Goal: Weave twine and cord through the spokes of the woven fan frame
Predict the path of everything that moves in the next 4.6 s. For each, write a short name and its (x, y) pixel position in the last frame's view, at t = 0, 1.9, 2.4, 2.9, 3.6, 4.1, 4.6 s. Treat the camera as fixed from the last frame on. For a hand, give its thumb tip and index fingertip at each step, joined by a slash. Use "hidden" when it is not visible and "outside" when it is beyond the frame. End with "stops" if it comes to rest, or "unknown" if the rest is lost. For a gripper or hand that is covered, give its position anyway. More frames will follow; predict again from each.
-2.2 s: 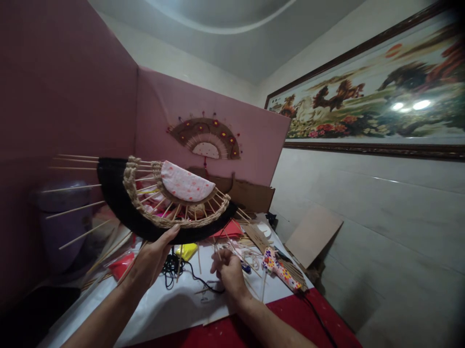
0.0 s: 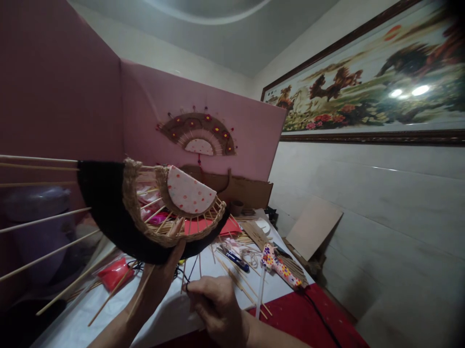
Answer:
woven fan frame with black band and wooden spokes: hidden (153, 222) (153, 222) (158, 221) (166, 220) stops
black cord: (182, 276) (182, 275) (182, 275) (182, 278) (180, 280) (177, 283) (176, 285)
right hand: (194, 301)/(181, 299) (204, 283)/(196, 290) (203, 282)/(196, 287) (204, 285)/(196, 288) (200, 294)/(188, 291) (199, 298)/(192, 302) (187, 299)/(187, 304)

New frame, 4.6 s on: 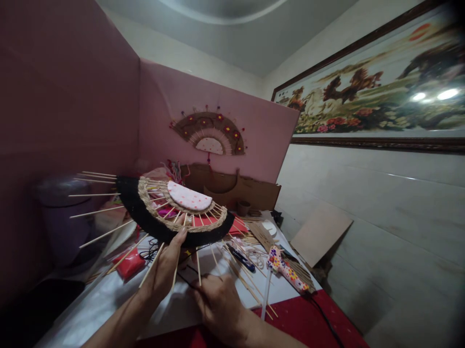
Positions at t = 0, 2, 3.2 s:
woven fan frame with black band and wooden spokes: (178, 216) (187, 220) (184, 220)
left hand: (188, 227)/(182, 216) (190, 231)/(192, 223) (187, 229)/(189, 237)
right hand: (195, 292)/(195, 296) (197, 291)/(197, 297) (235, 268)/(226, 254)

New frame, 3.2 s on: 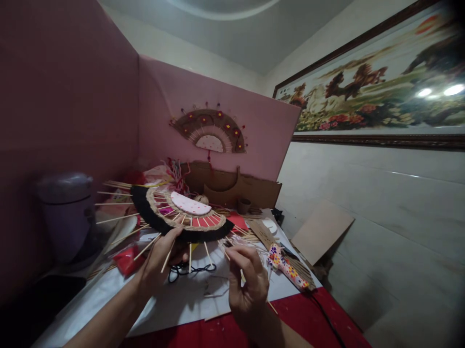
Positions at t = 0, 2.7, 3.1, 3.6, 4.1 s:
woven fan frame with black band and wooden spokes: (184, 217) (215, 279) (218, 279) stops
black cord: (190, 270) hidden (167, 256) (181, 278) (180, 274)
right hand: (234, 265)/(225, 251) (209, 275)/(204, 265) (212, 268)/(207, 258) (212, 264)/(208, 255) (214, 263)/(209, 253)

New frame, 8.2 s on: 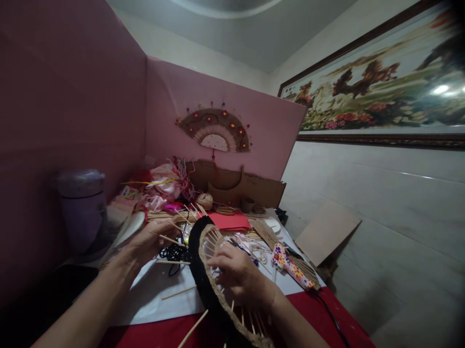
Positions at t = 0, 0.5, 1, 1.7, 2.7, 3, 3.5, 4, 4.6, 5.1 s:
woven fan frame with black band and wooden spokes: (218, 283) (214, 286) (215, 284) (215, 288) (212, 291) (215, 288) (217, 284) (217, 279) (217, 273) (218, 275)
right hand: (216, 279)/(206, 269) (211, 288)/(202, 274) (211, 287)/(202, 272) (214, 287)/(204, 276) (210, 296)/(199, 285) (213, 290)/(202, 278) (217, 280)/(205, 270) (215, 276)/(206, 265) (215, 272)/(206, 261) (216, 272)/(207, 262)

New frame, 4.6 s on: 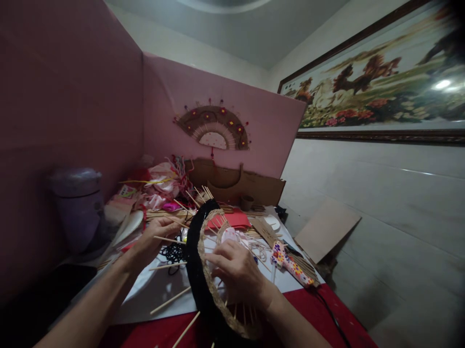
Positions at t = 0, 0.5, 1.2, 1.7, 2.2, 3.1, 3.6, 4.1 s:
woven fan frame with black band and wooden spokes: (215, 272) (216, 273) (218, 276) (213, 280) (214, 280) (215, 281) (215, 282) (220, 282)
black cord: (174, 252) (175, 253) (178, 258) (177, 260) (176, 262) (174, 264) hidden hidden
left hand: (186, 224)/(187, 230) (188, 225)/(188, 235) (189, 229)/(178, 243) unknown
right hand: (213, 270)/(204, 260) (215, 270)/(205, 260) (218, 271)/(203, 263) (215, 281)/(200, 270) (219, 259)/(210, 251) (210, 264)/(209, 242) (210, 264)/(208, 241) (213, 262)/(212, 237)

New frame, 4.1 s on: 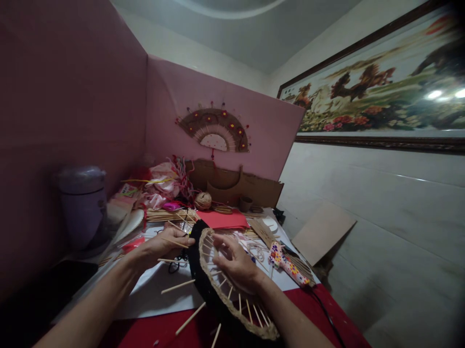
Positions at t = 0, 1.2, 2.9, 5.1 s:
woven fan frame with black band and wooden spokes: (219, 280) (222, 284) (218, 291) (215, 293)
right hand: (213, 260)/(212, 237) (217, 256)/(219, 232) (210, 272)/(210, 249) (209, 275)/(208, 253)

